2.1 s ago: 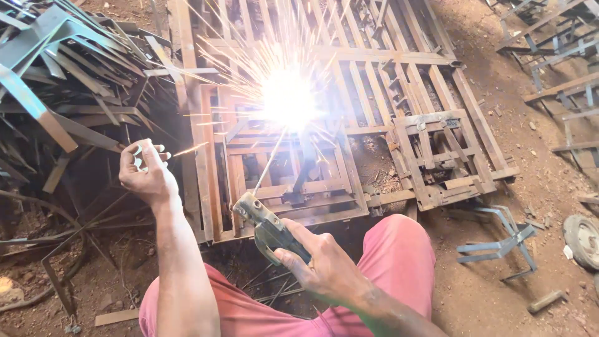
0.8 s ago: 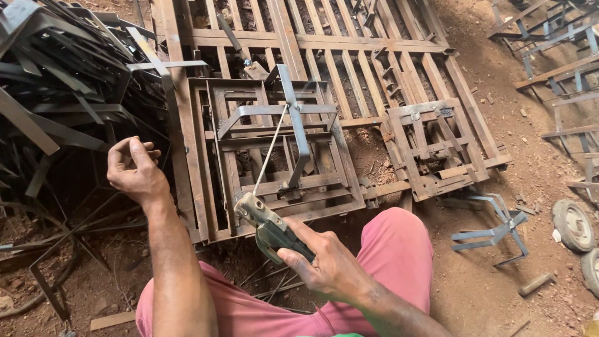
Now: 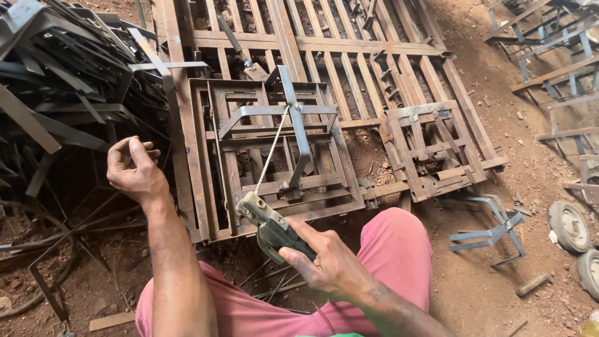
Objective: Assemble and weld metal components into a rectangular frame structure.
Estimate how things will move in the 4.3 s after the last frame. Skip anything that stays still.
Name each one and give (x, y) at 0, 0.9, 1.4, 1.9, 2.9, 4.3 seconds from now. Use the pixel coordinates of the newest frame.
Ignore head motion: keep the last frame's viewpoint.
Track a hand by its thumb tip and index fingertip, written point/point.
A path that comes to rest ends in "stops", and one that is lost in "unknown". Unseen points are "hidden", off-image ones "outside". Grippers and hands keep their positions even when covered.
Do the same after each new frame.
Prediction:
welding electrode holder with rod: (271, 226) (348, 211) (398, 197) (397, 211) (388, 199) (327, 235)
left hand: (133, 140)/(138, 139) (128, 136)/(132, 135) (185, 130)/(190, 129) (209, 130)/(213, 128) (283, 192)/(272, 175) (187, 126)/(195, 128)
right hand: (282, 252)/(281, 222) (351, 227)/(351, 212) (364, 215)/(393, 205) (372, 232)/(408, 219) (367, 220)/(400, 200) (328, 278)/(342, 242)

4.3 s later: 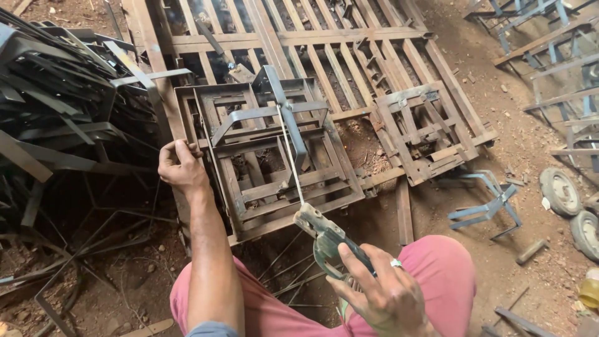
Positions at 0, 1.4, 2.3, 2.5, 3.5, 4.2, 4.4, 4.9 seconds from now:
welding electrode holder with rod: (329, 238) (332, 242) (337, 236) (326, 232) (325, 239) (303, 241) stops
left hand: (177, 140)/(185, 141) (180, 144)/(187, 142) (179, 142)/(187, 143) (179, 142)/(187, 143) (177, 140)/(181, 141) (170, 144)/(178, 145) (170, 145)/(175, 144) (168, 145)/(173, 144)
right hand: (335, 280)/(345, 244) (339, 280)/(363, 238) (335, 283)/(360, 238) (329, 277)/(346, 234) (332, 285)/(345, 245) (332, 274)/(316, 243) (334, 274)/(317, 243) (323, 281)/(321, 246)

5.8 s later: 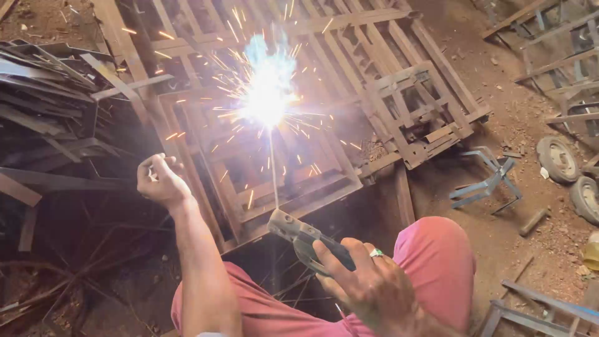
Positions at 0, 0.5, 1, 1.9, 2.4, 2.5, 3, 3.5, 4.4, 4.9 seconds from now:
welding electrode holder with rod: (304, 238) (442, 180) (421, 167) (417, 154) (414, 153) (414, 153) (409, 154) (418, 157) (412, 159) (445, 162)
left hand: (156, 157)/(163, 157) (152, 160)/(160, 159) (171, 162)/(177, 164) (280, 168)/(272, 170) (275, 173)/(274, 173) (275, 174)/(272, 170) (272, 175)/(267, 167) (277, 169)/(269, 171) (268, 175)/(267, 166) (281, 170)/(274, 167)
right hand: (326, 279)/(320, 242) (435, 207)/(448, 174) (428, 183)/(419, 161) (418, 170)/(408, 148) (414, 172)/(405, 150) (415, 173)/(405, 150) (407, 179)/(401, 155) (420, 181)/(413, 156) (413, 183)/(407, 159) (437, 175)/(426, 158)

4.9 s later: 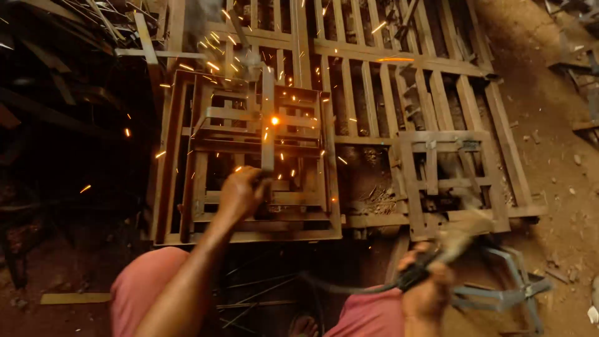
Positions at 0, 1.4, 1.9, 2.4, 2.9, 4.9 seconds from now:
welding electrode holder with rod: (442, 251) (384, 334) (389, 329) (407, 326) stops
cross-shaped bracket of bent steel strips: (268, 118) hidden (234, 105) (247, 114) (280, 110) (522, 290)
right hand: (432, 260)/(431, 234) (356, 320)/(380, 335) (363, 320)/(382, 326) (381, 286)/(392, 285) (276, 156)/(268, 162) (512, 319)/outside

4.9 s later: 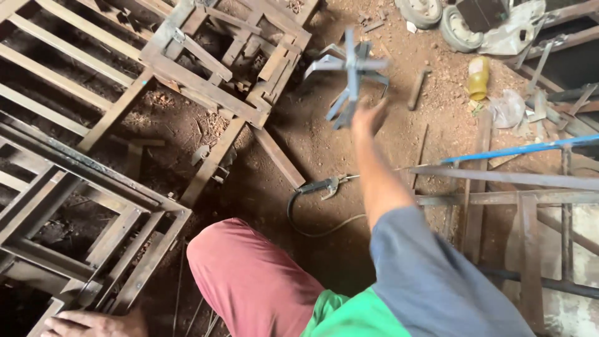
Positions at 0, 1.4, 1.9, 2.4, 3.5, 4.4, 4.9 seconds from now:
left hand: (130, 290)/(56, 320) outside unknown

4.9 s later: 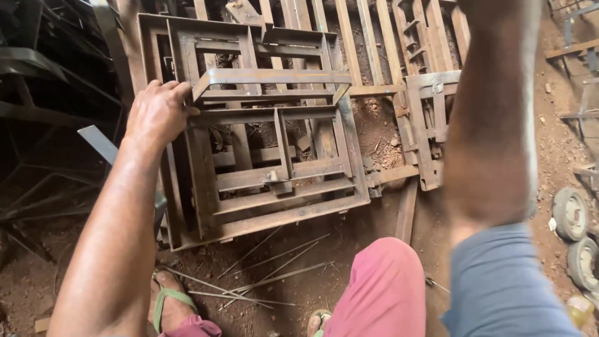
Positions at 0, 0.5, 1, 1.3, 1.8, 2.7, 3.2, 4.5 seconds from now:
U-shaped bent steel strip: (277, 76) (270, 82) (262, 66) (285, 61) (277, 57) (265, 55) (280, 62) (279, 59)
left hand: (195, 113)/(187, 98) (190, 116)/(183, 100) (182, 101)/(176, 86) (179, 93)/(181, 83) (153, 82)/(129, 68) (124, 109)/(104, 104) (171, 91)/(180, 85) (177, 91)/(181, 85)
right hand: (330, 74)/(333, 66) (314, 35)/(319, 31) unknown

